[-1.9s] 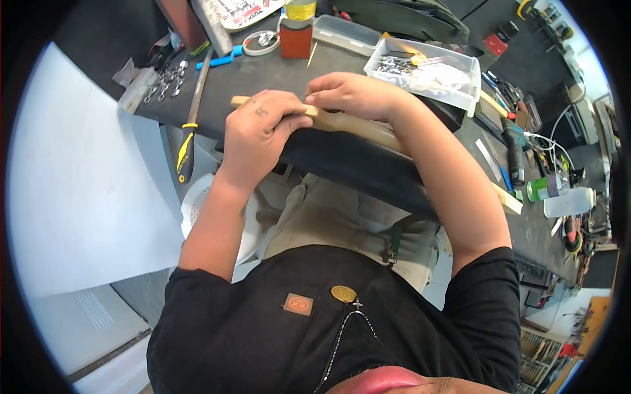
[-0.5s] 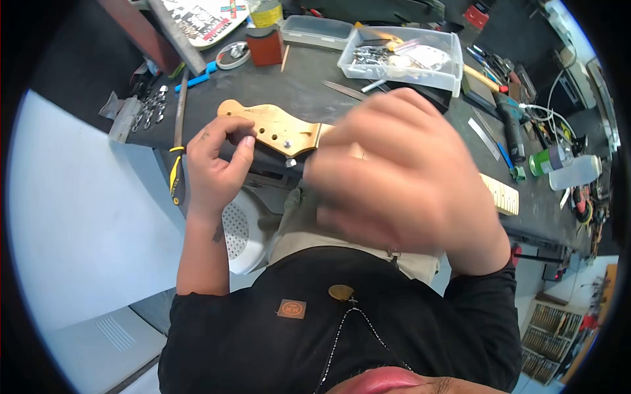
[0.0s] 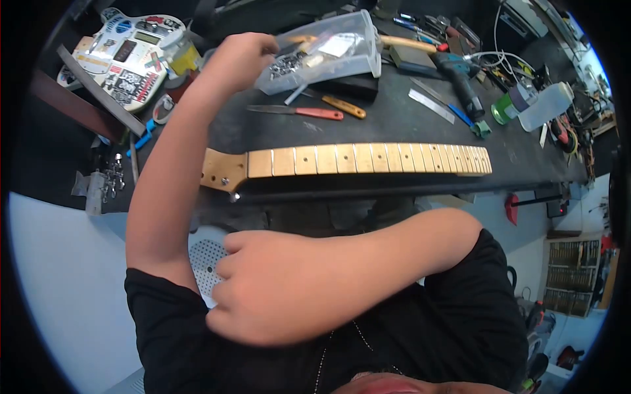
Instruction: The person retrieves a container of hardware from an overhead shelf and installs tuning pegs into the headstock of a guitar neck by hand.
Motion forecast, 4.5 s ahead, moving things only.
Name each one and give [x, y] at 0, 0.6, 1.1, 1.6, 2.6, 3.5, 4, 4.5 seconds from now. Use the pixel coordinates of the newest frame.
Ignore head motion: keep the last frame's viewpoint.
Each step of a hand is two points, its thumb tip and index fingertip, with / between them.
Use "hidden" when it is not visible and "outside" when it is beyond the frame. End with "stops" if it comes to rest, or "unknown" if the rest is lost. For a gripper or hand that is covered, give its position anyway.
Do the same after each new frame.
chrome tuning peg: hidden [278, 62] [204, 92] [196, 128] [190, 138] [193, 149] stops
left hand: [269, 60]/[274, 51] [271, 63]/[282, 52] [203, 97]/[202, 89] [197, 132]/[194, 119] [190, 142]/[190, 138] [186, 153]/[189, 149] stops
right hand: [253, 316]/[253, 303] [296, 242]/[292, 236] [238, 109]/[243, 98] [208, 118]/[207, 108] [197, 137]/[198, 127] [203, 146]/[212, 146] [193, 144]/[203, 147] [192, 143]/[193, 143]

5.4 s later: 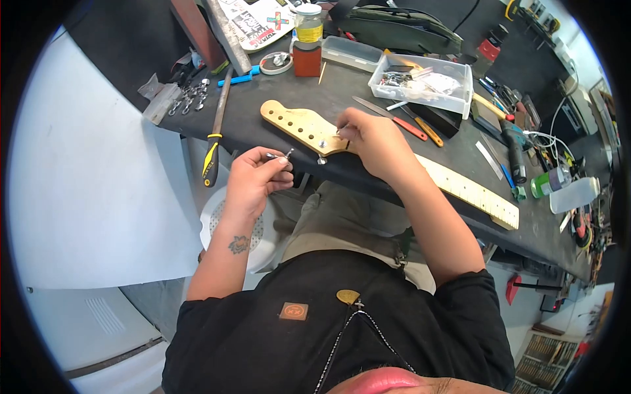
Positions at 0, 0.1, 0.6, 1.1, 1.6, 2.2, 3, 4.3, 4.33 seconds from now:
maple guitar neck: [422, 169] [424, 170] [387, 150] [376, 137] [413, 139] [423, 159] [376, 171] stops
chrome tuning peg: [280, 158] [283, 157] [294, 145] [302, 132] [310, 115] [308, 136] [299, 171] stops
left hand: [283, 158]/[284, 154] [286, 157]/[287, 155] [301, 146]/[297, 146] [307, 132]/[307, 128] [313, 126]/[315, 124] [308, 140]/[305, 140] [301, 166]/[301, 159] stops
right hand: [344, 132]/[346, 127] [351, 128]/[354, 124] [354, 112]/[360, 116] [351, 108]/[352, 101] [326, 100]/[327, 93] [328, 122]/[328, 115] [313, 149]/[309, 141] [319, 146]/[320, 142] [321, 146]/[321, 142]

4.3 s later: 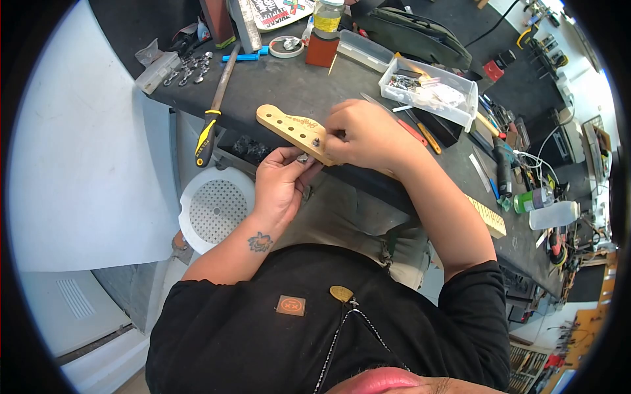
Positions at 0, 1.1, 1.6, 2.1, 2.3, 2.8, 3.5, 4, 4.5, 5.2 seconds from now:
maple guitar neck: [385, 169] [386, 174] [386, 175] [386, 168] [389, 170] [394, 162] [399, 160] [394, 146] [392, 151] [403, 162]
chrome tuning peg: [303, 159] [303, 160] [303, 160] [303, 160] [303, 161] [308, 151] [311, 153] [315, 144] [311, 146] [311, 148]
left hand: [307, 154]/[308, 147] [307, 155]/[308, 147] [307, 157]/[309, 147] [306, 157]/[307, 149] [307, 157]/[307, 149] [311, 148]/[311, 140] [316, 147]/[318, 140] [327, 149]/[321, 129] [319, 146]/[322, 137] [328, 155]/[329, 148]
right hand: [333, 137]/[332, 133] [331, 142]/[332, 137] [329, 146]/[329, 137] [320, 145]/[330, 139] [314, 149]/[328, 143] [322, 137]/[337, 135] [331, 133]/[339, 128] [375, 158]/[370, 127] [366, 152]/[363, 127] [343, 141]/[340, 134]

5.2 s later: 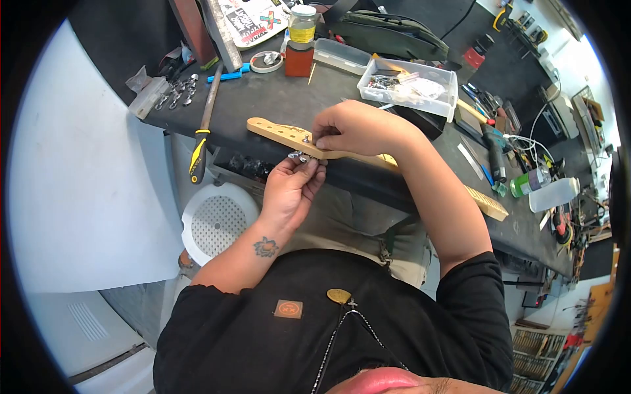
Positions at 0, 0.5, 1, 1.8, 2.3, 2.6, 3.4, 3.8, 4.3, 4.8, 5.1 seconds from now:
maple guitar neck: [385, 160] [384, 164] [386, 165] [405, 175] [403, 173] [395, 169] stops
chrome tuning peg: hidden hidden hidden hidden hidden hidden hidden [397, 76] [390, 48] [358, 80] [355, 89]
left hand: [311, 160]/[312, 154] [312, 162]/[311, 154] [313, 161]/[313, 155] [288, 168]/[300, 172] [304, 164]/[302, 172] [306, 174]/[299, 184] [383, 72]/[391, 65] [392, 75]/[395, 72] [380, 45]/[383, 44] [360, 83]/[359, 77] [352, 86]/[351, 83]
right hand: [323, 145]/[320, 140] [314, 147]/[328, 145] [321, 148]/[326, 142] [323, 155]/[328, 149] [327, 145]/[329, 142] [366, 150]/[371, 143] [411, 158]/[412, 154] [411, 159]/[412, 155] [420, 127]/[422, 130] [358, 70]/[356, 86] [359, 86]/[359, 89]

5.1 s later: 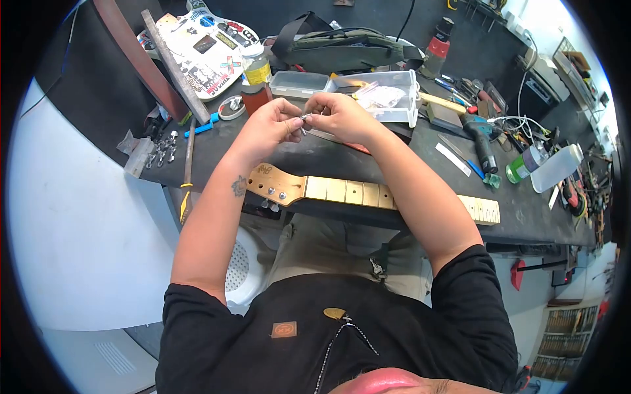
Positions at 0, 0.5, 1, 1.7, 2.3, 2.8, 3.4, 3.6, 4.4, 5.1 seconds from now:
chrome tuning peg: [305, 120] [301, 124] [300, 124] [294, 121] [294, 121] [295, 121] [295, 119] [295, 116] [286, 113] [244, 225]
left hand: [300, 119]/[301, 115] [300, 115]/[298, 112] [297, 114]/[297, 113] [293, 112]/[291, 111] [290, 109]/[290, 112] [291, 109]/[289, 112] [295, 106]/[289, 111] [295, 102]/[290, 107] [288, 101]/[284, 105] [237, 220]/[240, 220]
right hand: [307, 117]/[310, 119] [302, 113]/[306, 119] [300, 114]/[309, 125] [300, 116]/[305, 117] [299, 116]/[302, 118] [300, 114]/[301, 118] [301, 114]/[301, 112] [302, 115]/[302, 109] [301, 112]/[302, 109] [260, 186]/[255, 177]

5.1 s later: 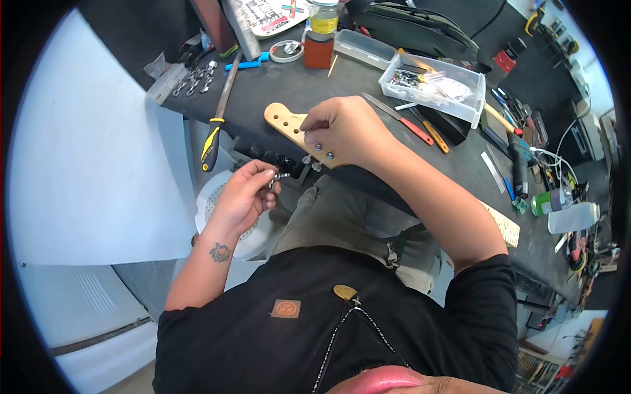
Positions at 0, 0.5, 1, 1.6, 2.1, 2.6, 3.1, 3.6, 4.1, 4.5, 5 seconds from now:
maple guitar neck: [394, 175] [418, 174] [417, 169] [431, 172] [430, 169] [429, 176] [430, 174] [427, 175] [396, 172] [398, 168] [399, 167]
chrome tuning peg: [277, 178] [281, 184] [276, 183] [297, 147] [294, 141] [292, 149] [292, 155] stops
left hand: [272, 170]/[274, 172] [276, 175]/[276, 178] [267, 177]/[274, 175] [282, 144]/[294, 142] [287, 142]/[300, 136] [299, 149]/[305, 135] [297, 155]/[304, 136] [295, 157]/[305, 138] [297, 160]/[304, 143] [298, 154]/[305, 144] [296, 153]/[301, 146]
right hand: [311, 140]/[307, 129] [305, 144]/[305, 132] [319, 175]/[307, 139] [325, 166]/[306, 119] [322, 170]/[306, 122] [318, 146]/[312, 123] [315, 158]/[319, 134] [306, 145]/[312, 132] [297, 148]/[310, 132] [306, 145]/[312, 126] [303, 139]/[312, 128]

